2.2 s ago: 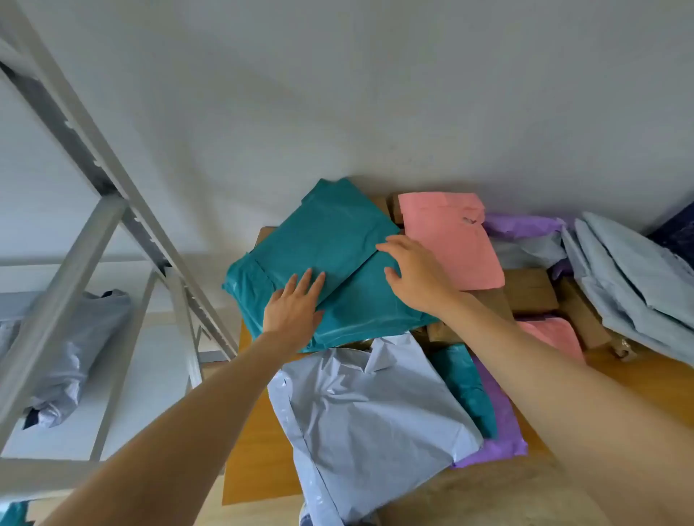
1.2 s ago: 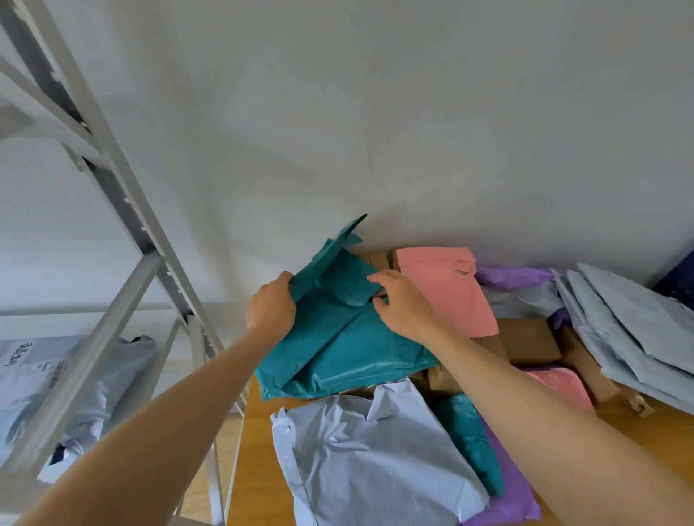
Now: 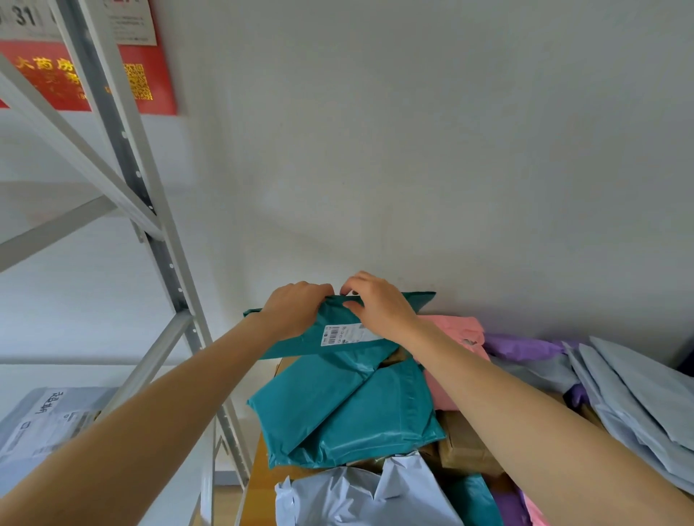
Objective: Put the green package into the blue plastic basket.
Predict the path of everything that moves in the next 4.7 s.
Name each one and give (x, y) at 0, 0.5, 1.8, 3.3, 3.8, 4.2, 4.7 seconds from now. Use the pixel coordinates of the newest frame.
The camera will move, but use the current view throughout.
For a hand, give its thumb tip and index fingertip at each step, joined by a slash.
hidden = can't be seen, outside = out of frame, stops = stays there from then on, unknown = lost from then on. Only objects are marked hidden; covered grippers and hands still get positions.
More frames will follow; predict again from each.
flat green mailer with centered label: (342, 323) (364, 307) (384, 270) (460, 355) outside outside outside
left hand: (314, 295)/(329, 292) (284, 278)/(277, 246) (351, 295)/(346, 282) (400, 330)/(403, 302) (637, 428)/(639, 388) outside outside
right hand: (344, 299)/(342, 290) (365, 271)/(359, 271) (424, 242)/(421, 232) (540, 367)/(535, 331) outside outside unknown

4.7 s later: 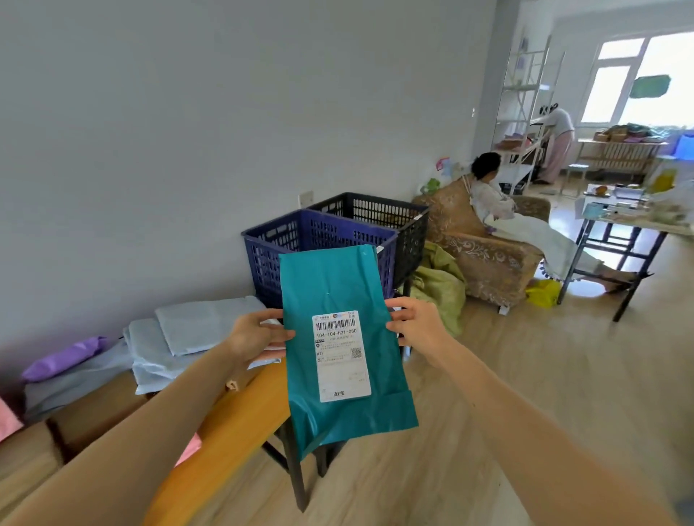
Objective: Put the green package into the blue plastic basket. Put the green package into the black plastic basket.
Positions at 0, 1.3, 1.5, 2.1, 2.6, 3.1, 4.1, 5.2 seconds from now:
flat green mailer with centered label: (343, 344) (360, 230) (353, 226) (326, 254) (321, 275) (323, 280) (327, 265) (357, 228)
left hand: (292, 333)/(290, 316) (336, 226)/(327, 224) (329, 224)/(318, 224) (302, 257)/(299, 253) (301, 278)/(299, 274) (304, 282)/(294, 282) (312, 264)/(301, 262) (299, 254)/(276, 245)
right hand: (391, 328)/(381, 310) (378, 212)/(370, 208) (367, 211)/(359, 207) (333, 240)/(325, 239) (326, 258)/(320, 257) (330, 261)/(322, 261) (331, 255)/(320, 247) (309, 240)/(291, 230)

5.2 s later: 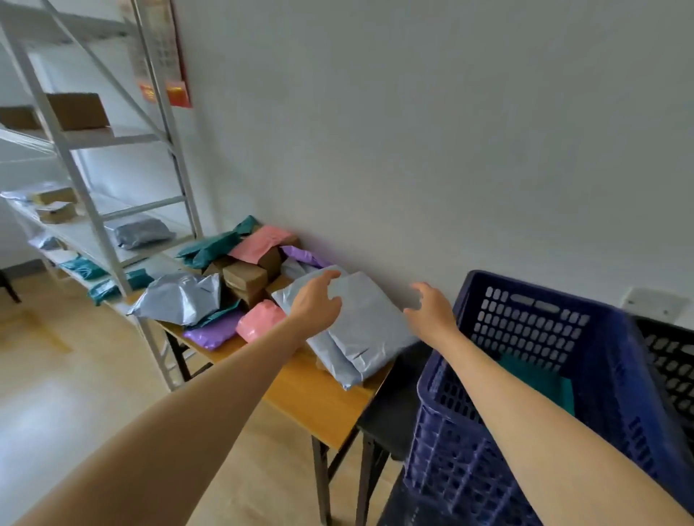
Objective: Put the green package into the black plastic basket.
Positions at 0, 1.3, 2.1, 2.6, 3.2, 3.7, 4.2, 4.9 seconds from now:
flat green mailer with off-center label: (217, 241) (217, 241) (217, 241) (217, 241) (217, 241) (220, 237) (216, 225) (216, 192)
left hand: (337, 297)/(337, 272) (127, 243)/(132, 228) (154, 244)/(162, 236) (171, 247)/(179, 237) (180, 253)/(186, 249) (184, 231)/(188, 232) (175, 197)/(179, 206) (193, 192)/(196, 188)
right hand: (409, 309)/(413, 283) (190, 242)/(197, 228) (192, 238)/(194, 233) (196, 244)/(202, 238) (206, 256)/(200, 250) (210, 251)/(207, 243) (211, 211)/(214, 212) (214, 171)/(216, 173)

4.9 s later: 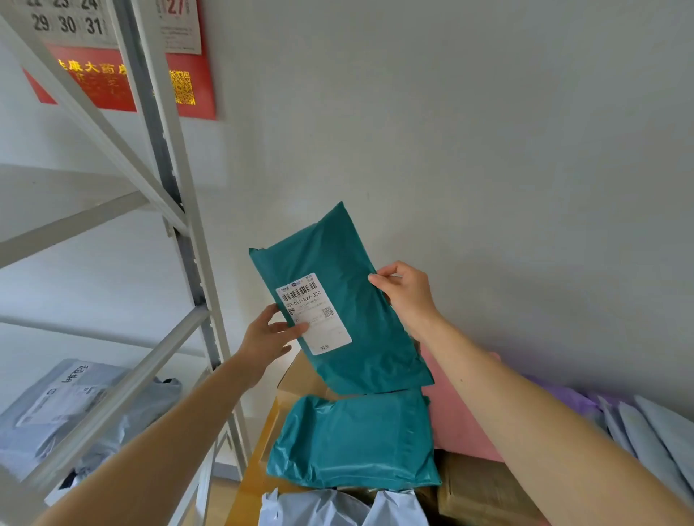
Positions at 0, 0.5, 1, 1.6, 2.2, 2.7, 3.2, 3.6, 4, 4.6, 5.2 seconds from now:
flat green mailer with off-center label: (338, 307) (360, 305) (377, 314) (434, 342) outside hidden hidden hidden hidden hidden outside
left hand: (307, 325)/(292, 308) (322, 298)/(309, 279) (340, 300)/(326, 279) (388, 319)/(382, 286) outside unknown
right hand: (371, 275)/(375, 279) (401, 275)/(400, 254) (414, 314)/(419, 268) (476, 351)/(500, 294) outside unknown

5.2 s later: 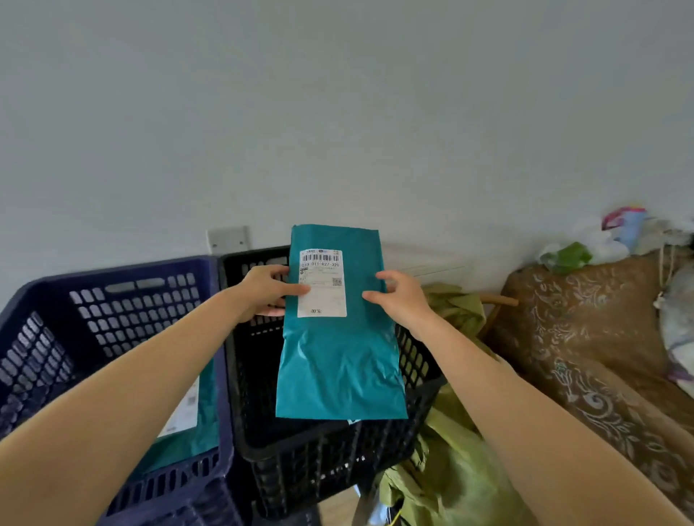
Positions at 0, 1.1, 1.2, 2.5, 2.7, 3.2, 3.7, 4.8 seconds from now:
flat green mailer with off-center label: (339, 323) (321, 336) (322, 339) (334, 334) (324, 330) (324, 330) (324, 330) hidden
left hand: (310, 291)/(300, 271) (298, 345)/(284, 344) (299, 348)/(284, 347) (302, 335)/(292, 317) (289, 308)/(280, 296) (214, 252)/(208, 237) outside unknown
right hand: (363, 291)/(376, 274) (330, 337)/(332, 324) (333, 339)/(334, 327) (321, 325)/(317, 304) (312, 306)/(308, 288) (249, 252)/(246, 236) outside unknown

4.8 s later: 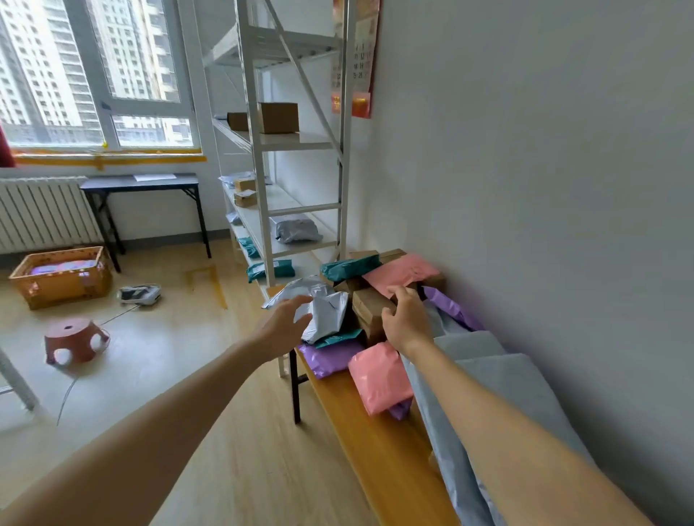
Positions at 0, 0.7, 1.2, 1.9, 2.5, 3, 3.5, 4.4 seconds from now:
bulky green mailer: (350, 267) (350, 267) (350, 267) (350, 267) (345, 258) (352, 239) (359, 228) (376, 209)
left hand: (309, 312)/(311, 295) (275, 263)/(281, 255) (302, 254)/(308, 247) (332, 272)/(342, 259) (330, 255)/(340, 244) (334, 226)/(341, 223) (343, 207)/(348, 206) (352, 202)/(357, 209)
right hand: (388, 305)/(389, 285) (330, 269)/(337, 258) (346, 265)/(355, 254) (359, 268)/(360, 260) (353, 238)/(358, 237) (349, 219)/(360, 219) (353, 218)/(371, 218) (356, 204)/(362, 205)

